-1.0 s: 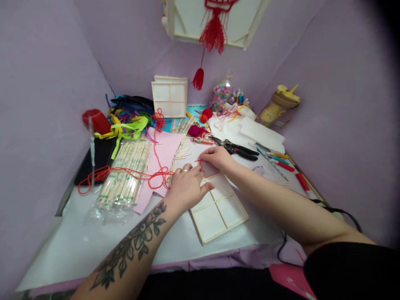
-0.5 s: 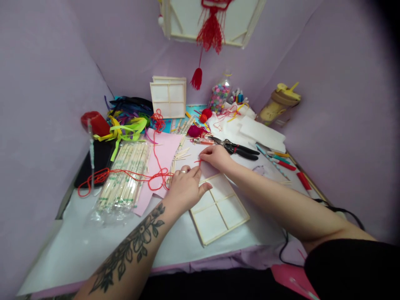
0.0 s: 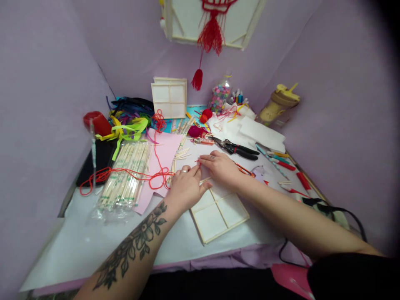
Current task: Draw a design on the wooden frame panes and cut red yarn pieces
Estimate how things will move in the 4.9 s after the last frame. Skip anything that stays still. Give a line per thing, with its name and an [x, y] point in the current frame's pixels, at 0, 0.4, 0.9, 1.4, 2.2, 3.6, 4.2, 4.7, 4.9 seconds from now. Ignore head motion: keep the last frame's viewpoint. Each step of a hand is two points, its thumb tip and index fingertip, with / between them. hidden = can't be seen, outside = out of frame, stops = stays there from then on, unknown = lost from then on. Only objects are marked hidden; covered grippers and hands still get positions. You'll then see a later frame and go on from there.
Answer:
red thread snips: [244, 170] [244, 170] [244, 170] [244, 170] [244, 170] [237, 162] [218, 182] [195, 183] [194, 183]
long red yarn strand: [139, 175] [139, 175] [139, 175] [119, 172] [137, 173] [137, 177] [135, 178] [132, 180] [131, 180]
left hand: [211, 182]/[203, 169] [205, 184]/[193, 177] [195, 176]/[192, 178] [156, 172]/[160, 174] [177, 169]/[179, 173] [179, 169]/[179, 173] [178, 168]/[177, 172] [183, 174]/[185, 178] [184, 176]/[185, 179]
right hand: [206, 167]/[198, 162] [207, 167]/[199, 162] [215, 165]/[204, 165] [230, 168]/[221, 168] [223, 180]/[215, 179] [237, 168]/[240, 168] [210, 178]/[208, 177] [196, 182]/[188, 194] [194, 183]/[188, 195]

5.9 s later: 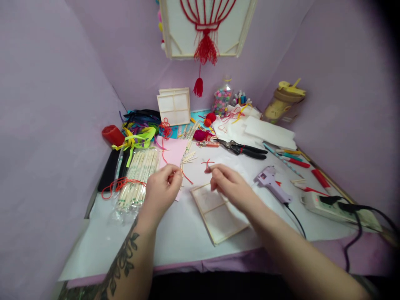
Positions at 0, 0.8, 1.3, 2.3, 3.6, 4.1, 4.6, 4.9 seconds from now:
red thread snips: [211, 171] [234, 164] stops
red lighter: [208, 145] [207, 143] [252, 133] [211, 172] [214, 176] [213, 177] [238, 155] [221, 166]
longer cut red yarn piece: [187, 178] [192, 173] [185, 167] [199, 176] [199, 175] [199, 176] [197, 185] [180, 170]
left hand: [177, 173]/[179, 174] [188, 173]/[191, 174] [188, 167]/[189, 169] [198, 179]/[200, 181] [195, 179]/[199, 175] [195, 178]/[200, 175] [191, 185]/[197, 182] [187, 170]/[187, 173]
right hand: [210, 170]/[206, 174] [212, 145]/[209, 140] [236, 145]/[231, 143] [209, 176]/[212, 181] [207, 179]/[210, 178] [205, 180]/[209, 180] [233, 157]/[228, 157] [218, 168]/[213, 169]

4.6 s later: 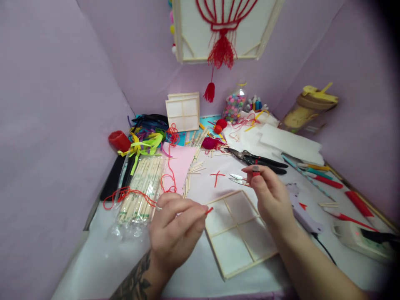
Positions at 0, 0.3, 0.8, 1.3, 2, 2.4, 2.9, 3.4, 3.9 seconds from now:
red lighter: [256, 172] [235, 185] [213, 198] [212, 199] [254, 181] [266, 184] [250, 188] [243, 188] [232, 163]
longer cut red yarn piece: [207, 212] [187, 189] [189, 193] [192, 199] [186, 215] [184, 189] [185, 191] [184, 194] [183, 184]
left hand: [200, 209]/[208, 209] [195, 190]/[195, 192] [196, 189]/[202, 192] [196, 191]/[207, 200] [194, 216]/[183, 218] [187, 188]/[182, 185] [187, 191]/[181, 186] [192, 194]/[185, 190] [184, 183]/[179, 181]
right hand: [251, 176]/[243, 173] [232, 188]/[226, 187] [212, 201]/[210, 206] [208, 204]/[207, 207] [255, 181]/[239, 184] [282, 171]/[256, 190] [255, 178]/[238, 186] [243, 177]/[235, 195] [233, 167]/[229, 165]

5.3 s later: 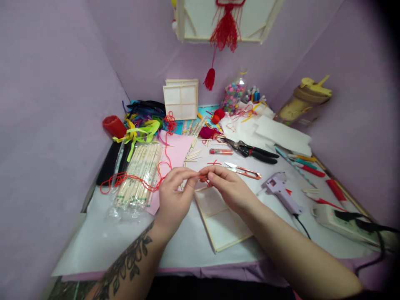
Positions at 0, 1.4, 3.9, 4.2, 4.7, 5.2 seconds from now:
lavender hot glue gun: [281, 191] [282, 184] [289, 176] stops
longer cut red yarn piece: [200, 176] [199, 175] [213, 164] stops
left hand: [196, 177]/[201, 175] [192, 173]/[192, 171] [222, 180]/[213, 168] [222, 179]/[213, 169] [206, 173]/[204, 176] [204, 171]/[204, 175]
right hand: [205, 176]/[201, 177] [288, 197]/[284, 192] unknown

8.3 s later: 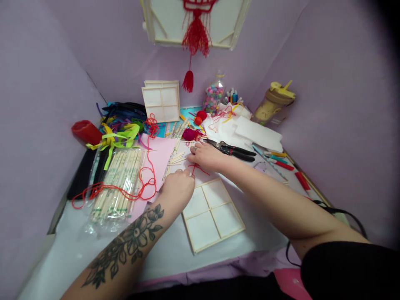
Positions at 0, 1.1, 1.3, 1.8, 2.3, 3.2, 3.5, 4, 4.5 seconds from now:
red thread snips: [236, 174] [236, 174] [236, 174] [227, 170] [219, 167] [237, 157] [236, 157] [215, 162] [214, 164]
left hand: [188, 181]/[190, 181] [184, 175]/[190, 170] [185, 175]/[191, 170] [184, 175]/[190, 171] [179, 173]/[184, 174] [187, 167]/[186, 170] [189, 167]/[189, 171] stops
right hand: [192, 161]/[193, 161] [203, 167]/[201, 169] [203, 166]/[202, 169] [213, 160]/[209, 163] [228, 167]/[225, 165] [235, 164]/[237, 168] [234, 164]/[236, 168] [217, 168]/[216, 173] [215, 168]/[212, 173]

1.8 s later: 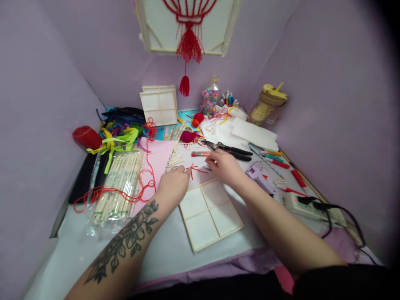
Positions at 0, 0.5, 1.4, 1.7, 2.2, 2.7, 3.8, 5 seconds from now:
red thread snips: [224, 170] [217, 167] [234, 157] [233, 157] [213, 162] [211, 164] hidden hidden
left hand: [183, 176]/[188, 172] [178, 174]/[183, 175] [185, 168]/[185, 171] [188, 168]/[188, 173] [188, 168]/[189, 172] [189, 168]/[190, 170] [181, 170]/[183, 171] [179, 169]/[182, 171]
right hand: [210, 161]/[207, 164] [225, 168]/[223, 166] [231, 164]/[233, 167] [230, 164]/[233, 168] [214, 168]/[213, 173] [212, 169]/[210, 174] [209, 172]/[212, 172] [204, 175]/[204, 173]

